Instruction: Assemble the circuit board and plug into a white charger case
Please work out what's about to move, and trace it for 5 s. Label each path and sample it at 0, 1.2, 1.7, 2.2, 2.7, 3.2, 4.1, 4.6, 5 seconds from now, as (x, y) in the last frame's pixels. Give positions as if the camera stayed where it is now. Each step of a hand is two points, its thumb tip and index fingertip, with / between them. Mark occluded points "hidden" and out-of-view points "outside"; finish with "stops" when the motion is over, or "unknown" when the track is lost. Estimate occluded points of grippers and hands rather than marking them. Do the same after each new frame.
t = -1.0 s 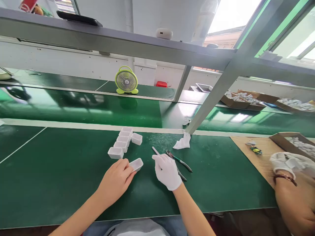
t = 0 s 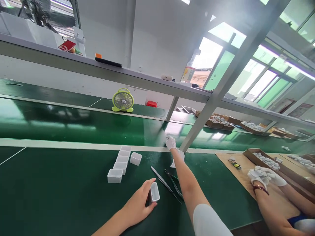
white charger case: (154, 192) (149, 179) (154, 198) (153, 198) (153, 198) (153, 195) (158, 194) (158, 193) (156, 196)
circuit board with wired white plug: (168, 136) (185, 162) (176, 203) (172, 204) (172, 206) (170, 203) (157, 179) (157, 181) (156, 188)
left hand: (155, 205)/(157, 181) (151, 191)/(148, 171) (154, 210)/(157, 184) (154, 210)/(157, 184) (154, 211)/(157, 184) (155, 209)/(157, 183) (152, 185)/(155, 173) (158, 197)/(163, 194) (159, 204)/(160, 185)
right hand: (166, 135)/(168, 134) (185, 163)/(179, 153) (175, 227)/(177, 190) (165, 222)/(173, 191) (167, 227)/(173, 189) (164, 223)/(172, 187) (157, 199)/(158, 188) (160, 200)/(155, 196) (161, 201)/(156, 192)

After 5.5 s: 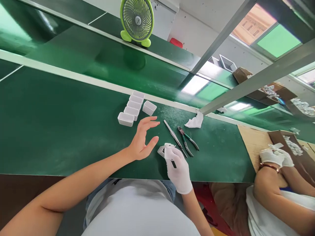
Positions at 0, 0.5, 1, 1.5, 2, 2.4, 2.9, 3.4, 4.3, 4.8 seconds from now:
white charger case: (164, 152) (166, 153) (172, 155) (170, 158) (171, 161) (171, 163) (170, 162) (173, 162) (171, 161) (172, 143)
circuit board with wired white plug: (168, 150) (172, 152) (183, 153) (165, 156) (162, 160) (159, 163) (158, 163) (161, 161) (161, 155) (165, 139)
left hand: (157, 138)/(158, 125) (158, 139)/(162, 131) (162, 165)/(170, 144) (167, 174)/(171, 147) unknown
right hand: (171, 160)/(167, 153) (173, 160)/(170, 154) (174, 158)/(177, 148) (171, 158)/(164, 146) (170, 167)/(177, 158) (170, 169)/(171, 168) (171, 169)/(170, 165) (170, 170)/(162, 167) (167, 166)/(169, 155) (170, 144)/(170, 133)

